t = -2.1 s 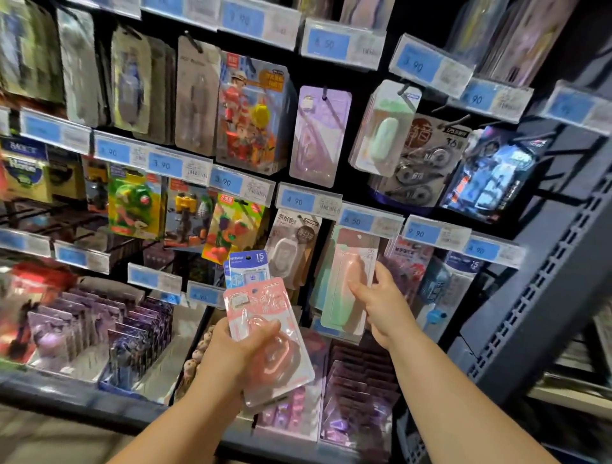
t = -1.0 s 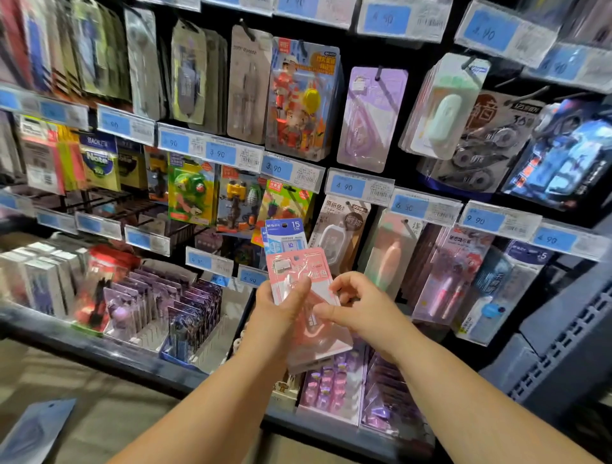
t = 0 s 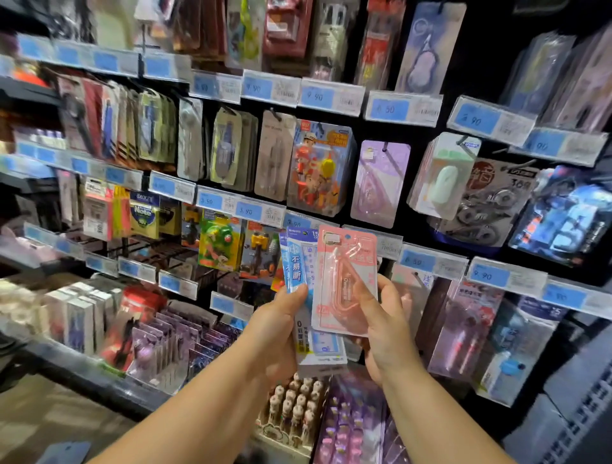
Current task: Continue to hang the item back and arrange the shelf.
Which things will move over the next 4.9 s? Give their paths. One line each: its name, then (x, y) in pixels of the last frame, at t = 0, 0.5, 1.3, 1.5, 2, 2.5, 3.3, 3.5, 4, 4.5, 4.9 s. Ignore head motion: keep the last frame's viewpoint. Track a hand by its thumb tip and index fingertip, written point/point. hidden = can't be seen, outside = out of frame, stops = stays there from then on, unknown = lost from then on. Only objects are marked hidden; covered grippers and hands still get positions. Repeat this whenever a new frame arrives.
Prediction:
pink triangular correction tape pack: (344, 281) (364, 215) (376, 183) stops
blue ruler pack: (306, 295) (308, 243) (306, 223) (313, 220) (356, 250) (415, 328) (531, 382) (552, 378) (544, 371) (527, 361) (538, 345)
blue ruler pack: hidden hidden hidden hidden hidden hidden (463, 384) (476, 389) (482, 386) (480, 381) (472, 380)
left hand: (305, 287)/(320, 281) (299, 243)/(310, 240) (299, 214)/(310, 213) (307, 214)/(317, 210) (356, 247)/(368, 245) (385, 305)/(425, 319) (459, 368)/(473, 377) (473, 372)/(488, 388) (473, 368)/(489, 382) (487, 354)/(476, 374) (444, 351)/(474, 372)
right hand: (359, 284)/(357, 270) (372, 219)/(383, 204) (386, 181)/(407, 177) (383, 184)/(405, 182) (344, 279)/(371, 263) (402, 355)/(419, 334) (523, 402)/(510, 386) (540, 393)/(531, 379) (531, 384)/(528, 370) (519, 375)/(518, 371) (503, 355)/(504, 364)

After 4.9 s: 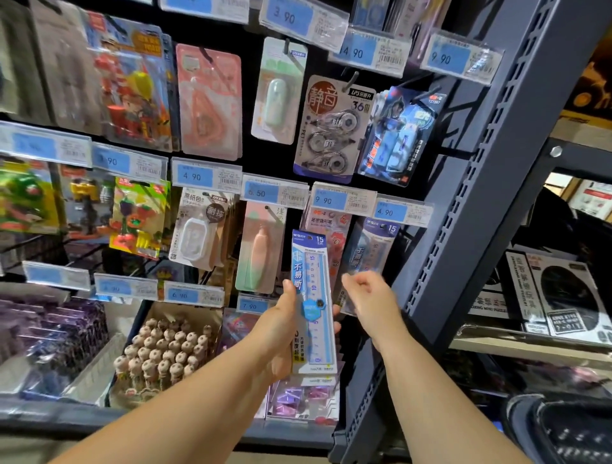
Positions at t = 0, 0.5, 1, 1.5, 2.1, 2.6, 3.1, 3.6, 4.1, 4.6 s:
blue ruler pack: (313, 302) (321, 309) (372, 288) (373, 282) (372, 257) hidden hidden hidden hidden hidden
blue ruler pack: hidden (294, 283) (320, 319) (320, 316) (322, 307) (373, 289) (376, 280) (371, 266) (372, 255) hidden
left hand: (290, 281)/(322, 295) (299, 289)/(324, 301) (315, 298)/(324, 309) (315, 292)/(322, 298) (320, 288)/(328, 286) (362, 285)/(360, 287) (362, 272)/(361, 275) (353, 266)/(352, 267) (299, 291)/(291, 290) outside
right hand: (344, 274)/(348, 283) (310, 303)/(321, 295) (377, 284)/(372, 284) (387, 275)/(381, 275) (339, 275)/(335, 284) (376, 287)/(370, 276) (383, 274)/(382, 267) (379, 271)/(386, 269) (319, 260)/(320, 267) (19, 352)/(33, 362)

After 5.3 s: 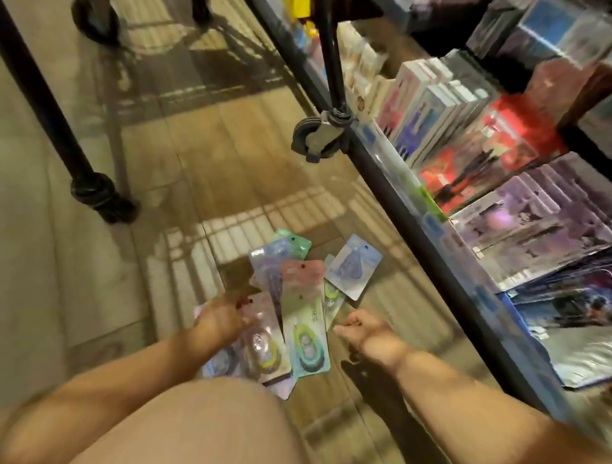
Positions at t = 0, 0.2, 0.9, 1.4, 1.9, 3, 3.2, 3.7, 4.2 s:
green correction tape pack: (307, 335) (307, 335) (303, 333) (296, 340) (314, 333) (352, 285) (381, 265) outside hidden
pink triangular correction tape pack: (302, 281) (302, 281) (304, 282) (293, 286) (311, 277) (336, 222) (357, 193) outside hidden
pink and yellow correction tape pack: (263, 337) (263, 337) (265, 335) (277, 353) (281, 341) hidden hidden hidden hidden
purple correction tape pack: (218, 356) (218, 356) (237, 343) (250, 340) (256, 336) (299, 253) (316, 231) outside hidden
left hand: (258, 318)/(249, 304) (260, 332)/(232, 325) (258, 324)/(211, 297) (259, 326)/(234, 303) (260, 315)/(258, 309) (304, 200)/(322, 221) (353, 195)/(355, 201) outside unknown
right hand: (334, 327)/(346, 330) (312, 339)/(325, 335) (296, 334)/(327, 307) (292, 337)/(300, 329) (314, 326)/(315, 319) (352, 266)/(347, 264) (381, 247)/(375, 243) outside unknown

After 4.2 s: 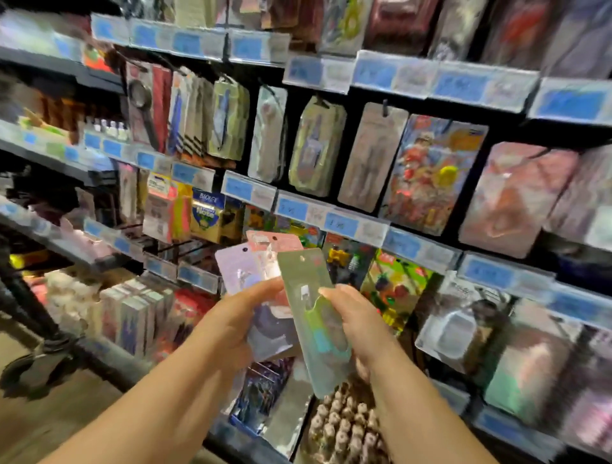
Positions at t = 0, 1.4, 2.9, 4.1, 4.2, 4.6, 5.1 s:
green correction tape pack: (318, 320) (369, 316) (467, 238) (530, 206) (526, 204) (562, 202) (562, 202)
pink triangular correction tape pack: (272, 260) (312, 282) (367, 248) (413, 234) (431, 228) (458, 231) (532, 202)
pink and yellow correction tape pack: hidden hidden (412, 324) (429, 308) (445, 307) (458, 318) (464, 254)
purple correction tape pack: (256, 301) (291, 317) (347, 284) (389, 264) (409, 260) (425, 263) (443, 255)
left hand: (299, 296)/(300, 288) (327, 298)/(325, 279) (362, 257)/(357, 239) (401, 244)/(403, 243) (427, 234)/(428, 236) (455, 246)/(448, 230) (451, 243)/(444, 250)
right hand: (319, 289)/(317, 302) (375, 294)/(372, 298) (472, 255)/(482, 229) (542, 212)/(568, 203) (541, 213)/(578, 204) (466, 237)/(459, 227) (531, 209)/(547, 201)

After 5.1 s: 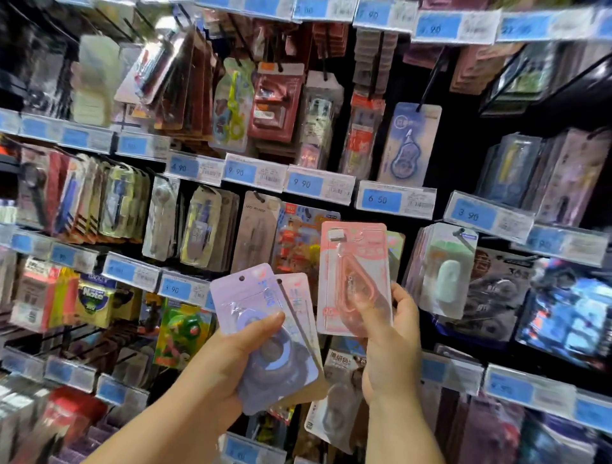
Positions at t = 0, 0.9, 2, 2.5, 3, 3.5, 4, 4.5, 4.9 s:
pink triangular correction tape pack: (355, 279) (375, 278) (373, 272) (379, 269) (377, 272) (373, 270) (383, 264) (383, 264) hidden
pink and yellow correction tape pack: (304, 330) (318, 318) hidden hidden (342, 306) (337, 306) (348, 299) (353, 298) (377, 286)
purple correction tape pack: (263, 338) (282, 320) hidden hidden (306, 305) (299, 303) (310, 306) (314, 298) (302, 307)
left hand: (287, 322)/(281, 329) (299, 304)/(301, 291) unknown
right hand: (350, 286)/(375, 276) (374, 292)/(398, 270) (366, 276)/(380, 256) (360, 304)/(385, 257) (361, 295)/(387, 255) (376, 296)/(382, 274) (336, 311)/(332, 298) (355, 301)/(345, 286) (395, 289)/(388, 272)

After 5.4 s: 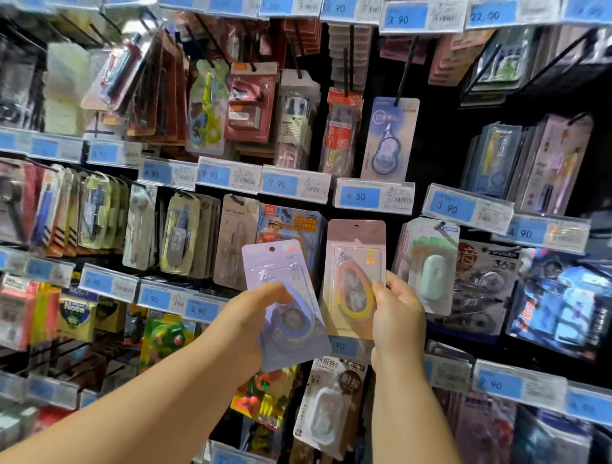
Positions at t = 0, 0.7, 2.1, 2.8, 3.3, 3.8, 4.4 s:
pink and yellow correction tape pack: (355, 279) (359, 265) hidden hidden hidden hidden hidden
purple correction tape pack: (286, 304) (314, 288) (351, 279) (353, 274) (351, 268) hidden hidden
left hand: (292, 298)/(299, 283) (317, 284)/(313, 288) (353, 271)/(342, 277) (348, 276)/(332, 273) (311, 290)/(309, 271) outside/(40, 457) outside
right hand: (373, 282)/(362, 268) (351, 284)/(349, 285) (357, 290)/(366, 269) (360, 295)/(369, 273) (329, 296)/(332, 290) (72, 423)/(77, 431) outside

